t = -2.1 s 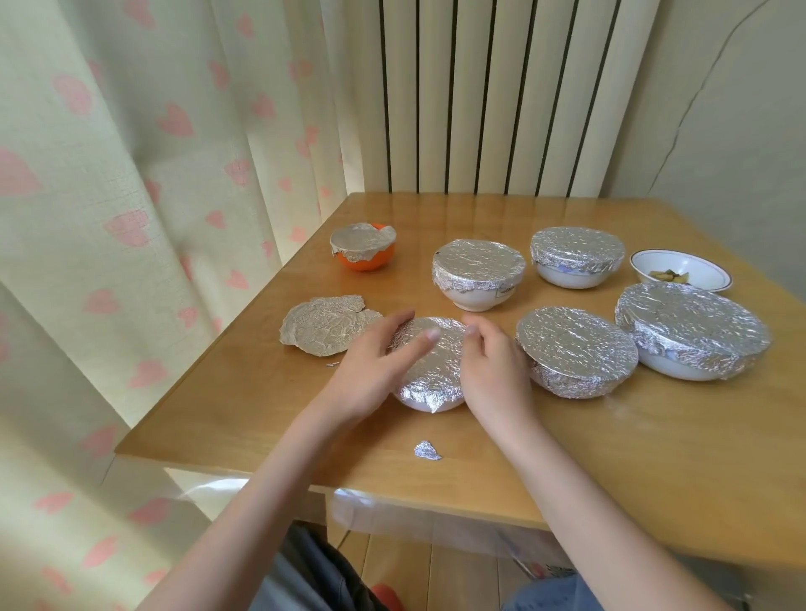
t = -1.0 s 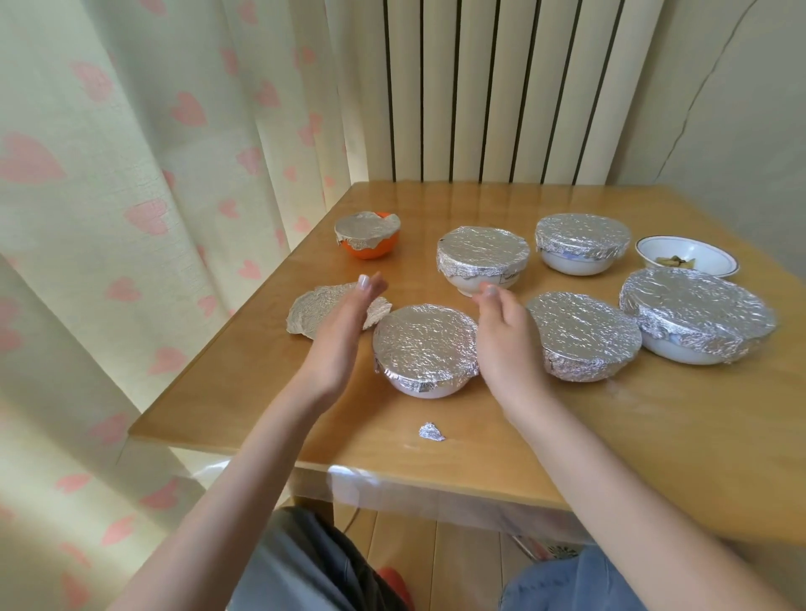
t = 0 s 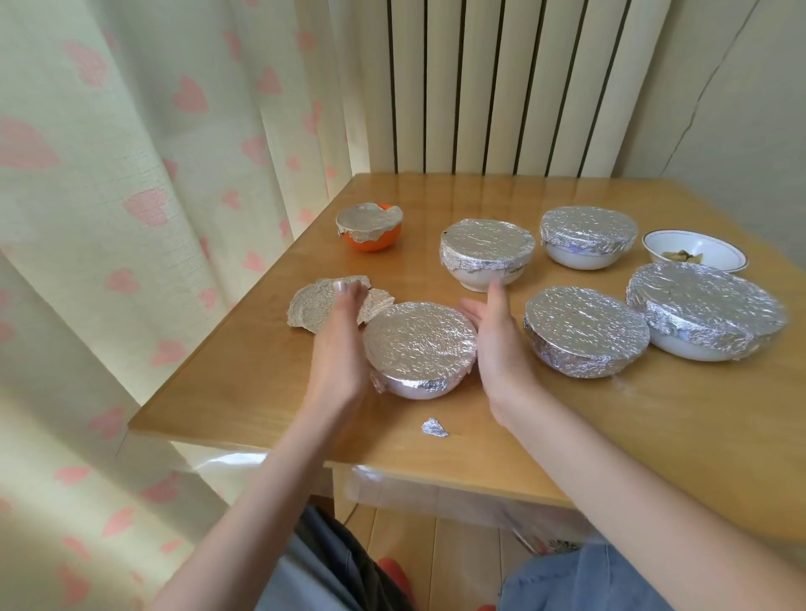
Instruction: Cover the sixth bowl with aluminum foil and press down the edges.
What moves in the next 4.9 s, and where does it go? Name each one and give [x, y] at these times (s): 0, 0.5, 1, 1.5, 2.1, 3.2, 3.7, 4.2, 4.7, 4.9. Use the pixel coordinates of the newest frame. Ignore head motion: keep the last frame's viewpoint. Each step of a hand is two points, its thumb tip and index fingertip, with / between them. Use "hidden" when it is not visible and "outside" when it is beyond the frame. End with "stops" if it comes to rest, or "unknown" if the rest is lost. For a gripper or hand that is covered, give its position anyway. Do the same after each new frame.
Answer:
small foil-covered white bowl: [421, 349] [416, 348] [414, 350] [405, 349] [407, 352] [417, 340] [410, 341] [422, 333] [434, 340] [435, 338]
left hand: [339, 281]/[367, 278] [383, 264]/[429, 287] [345, 275]/[397, 289] [369, 266]/[411, 283] [353, 281]/[381, 285] [465, 391]/[366, 275] [429, 396]/[366, 261] [460, 391]/[356, 260] [429, 402]/[493, 295] [430, 398]/[487, 325]
right hand: [487, 269]/[441, 299] [479, 312]/[469, 296] [463, 281]/[426, 286] [466, 295]/[437, 301] [433, 271]/[400, 294] [457, 263]/[417, 292] [465, 284]/[439, 289] [475, 254]/[437, 270] [455, 383]/[472, 340] [438, 369]/[469, 341]

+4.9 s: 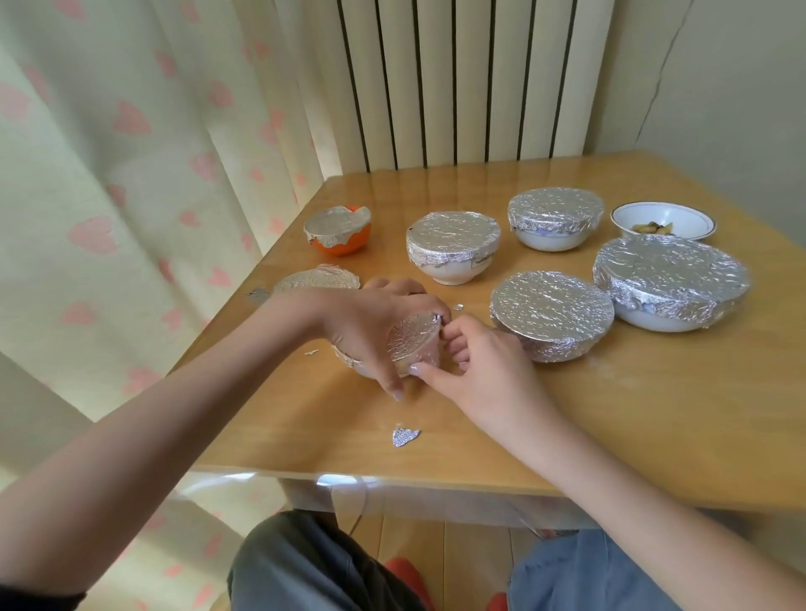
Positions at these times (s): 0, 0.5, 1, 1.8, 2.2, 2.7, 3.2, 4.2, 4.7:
small foil-covered white bowl: [403, 338] [401, 339] [401, 340] [404, 341] [390, 340] [385, 340] [392, 342] stops
left hand: [401, 399]/[454, 319] [406, 393]/[453, 321] [407, 398]/[456, 327] [407, 400]/[457, 329] [396, 393]/[433, 328] [399, 390]/[433, 322] [401, 392]/[440, 341] [409, 387]/[445, 331] [383, 418]/[466, 326]
right hand: [406, 369]/[437, 337] [427, 360]/[434, 347] [432, 339]/[438, 340] [429, 377]/[432, 331] [424, 365]/[431, 324] [409, 348]/[420, 337] [415, 327]/[451, 314] [434, 323]/[447, 319] [389, 377]/[424, 365]

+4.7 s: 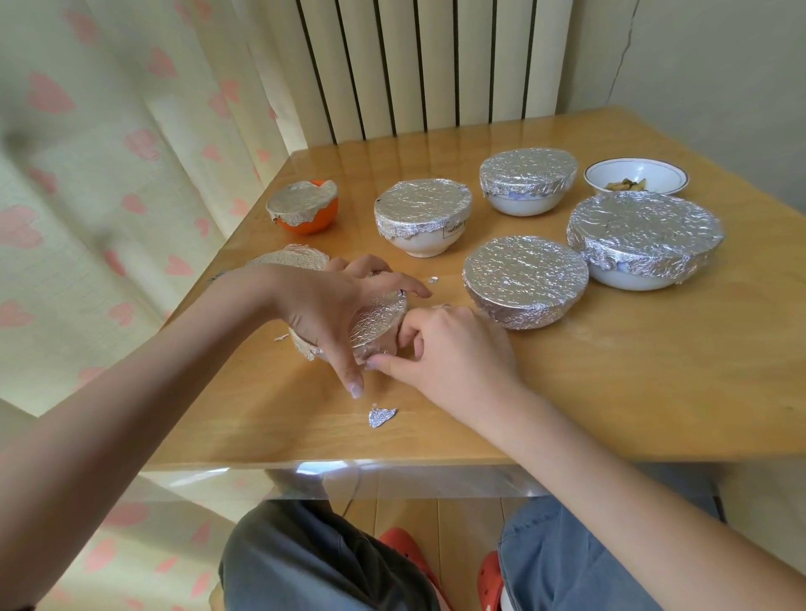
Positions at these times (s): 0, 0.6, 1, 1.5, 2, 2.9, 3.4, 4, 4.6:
left hand: [358, 399]/[438, 298] [371, 392]/[424, 308] [373, 391]/[425, 307] [369, 385]/[424, 306] [390, 353]/[420, 242] [373, 368]/[391, 252] [376, 397]/[426, 317] [377, 391]/[424, 322] [384, 386]/[425, 321]
right hand: [361, 357]/[398, 342] [381, 335]/[415, 345] [385, 342]/[421, 338] [383, 339]/[416, 337] [406, 339]/[409, 318] [391, 263]/[375, 283] [374, 359]/[399, 322] [385, 342]/[408, 332] [384, 338]/[428, 314]

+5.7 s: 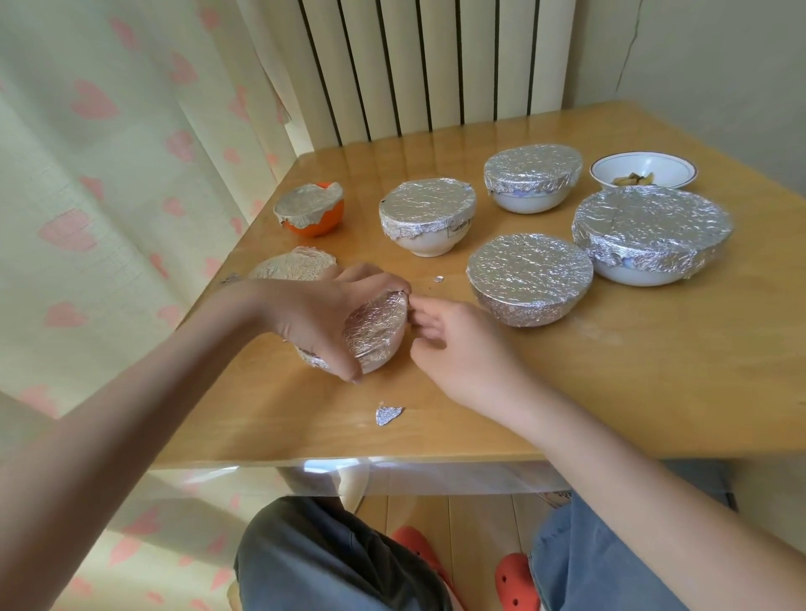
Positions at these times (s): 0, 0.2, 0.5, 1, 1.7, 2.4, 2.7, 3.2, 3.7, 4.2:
small foil-covered white bowl: [365, 330] [363, 329] [348, 321] [350, 322] [359, 326] [365, 332] stops
left hand: [357, 386]/[419, 296] [356, 385]/[417, 301] [338, 384]/[394, 279] [343, 383]/[392, 279] [380, 373]/[401, 262] [365, 388]/[422, 304] [365, 389]/[424, 311] [366, 391]/[424, 305] [367, 390]/[423, 320] [366, 389]/[412, 322]
right hand: [416, 338]/[397, 305] [419, 344]/[404, 302] [403, 337]/[402, 302] [412, 332]/[393, 275] [418, 344]/[396, 298] [367, 364]/[411, 317] [382, 346]/[410, 316] [395, 333]/[411, 327] [400, 338]/[396, 320] [409, 329]/[411, 323]

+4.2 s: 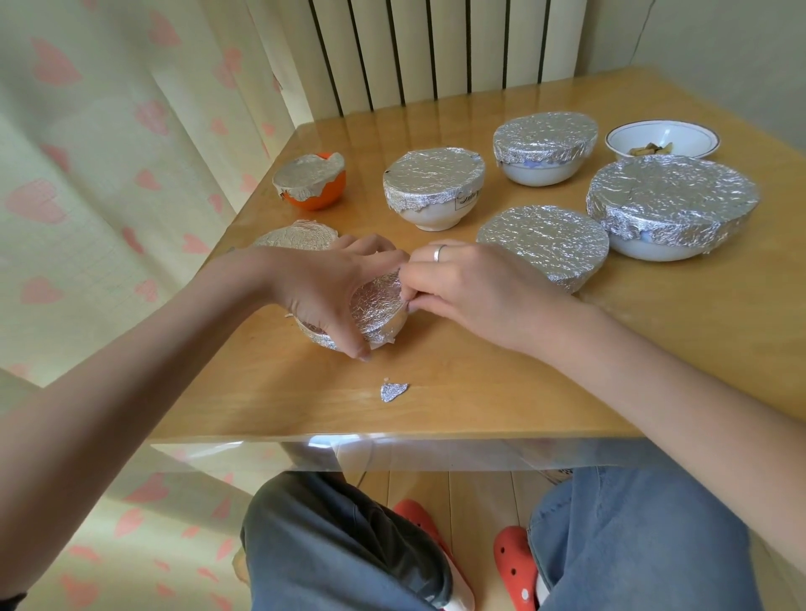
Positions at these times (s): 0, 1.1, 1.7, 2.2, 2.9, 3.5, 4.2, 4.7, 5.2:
small foil-covered white bowl: [366, 309] [362, 314] [362, 314] [350, 315] [353, 323] [353, 325] [332, 322] [344, 320] [335, 316]
left hand: [371, 365]/[418, 297] [369, 391]/[419, 316] [369, 388]/[425, 310] [342, 395]/[414, 245] [356, 395]/[429, 270] [362, 391]/[419, 324] [392, 369]/[402, 259] [345, 387]/[394, 256] [242, 260]/[295, 259]
right hand: [415, 304]/[417, 297] [377, 328]/[401, 328] [379, 322]/[437, 305] [391, 341]/[420, 325] [361, 349]/[399, 309] [376, 339]/[409, 323] [407, 357]/[446, 338] [389, 341]/[406, 336] [346, 237]/[333, 248]

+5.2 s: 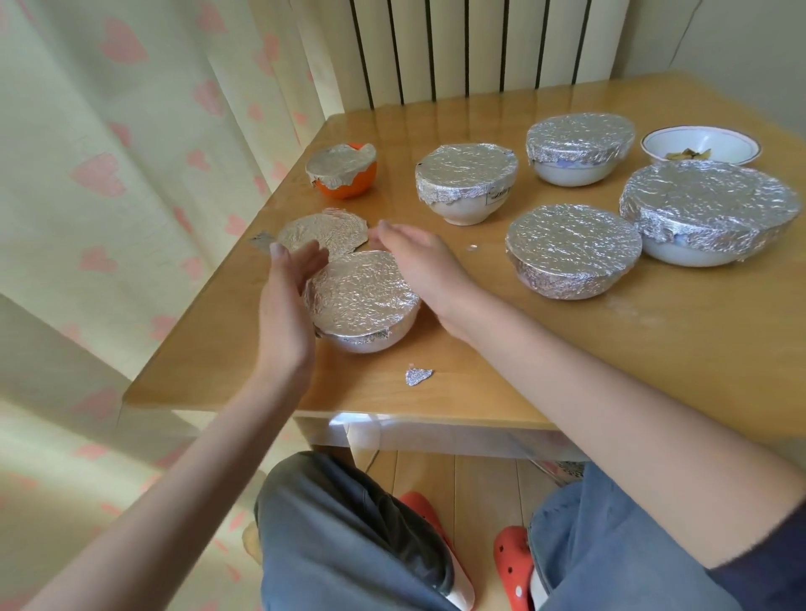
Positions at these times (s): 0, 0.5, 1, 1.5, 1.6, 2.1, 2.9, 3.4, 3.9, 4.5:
small foil-covered white bowl: [363, 301] [363, 300] [370, 291] [375, 290] [377, 289] [375, 291] [376, 291] [392, 272] [390, 271] [385, 263]
left hand: [281, 240]/[327, 244] [279, 254]/[335, 245] [275, 247]/[337, 243] [278, 257]/[334, 250] [276, 249]/[336, 247] [279, 265]/[323, 267] [281, 271]/[345, 262] [319, 244]/[372, 247] [396, 316]/[359, 246] [378, 326]/[356, 261]
right hand: [380, 224]/[365, 235] [379, 201]/[345, 251] [429, 232]/[384, 248] [403, 194]/[360, 245] [405, 199]/[369, 247] [406, 175]/[360, 242] [459, 199]/[408, 232] [457, 191]/[417, 216] [409, 310]/[414, 259] [436, 319]/[411, 265]

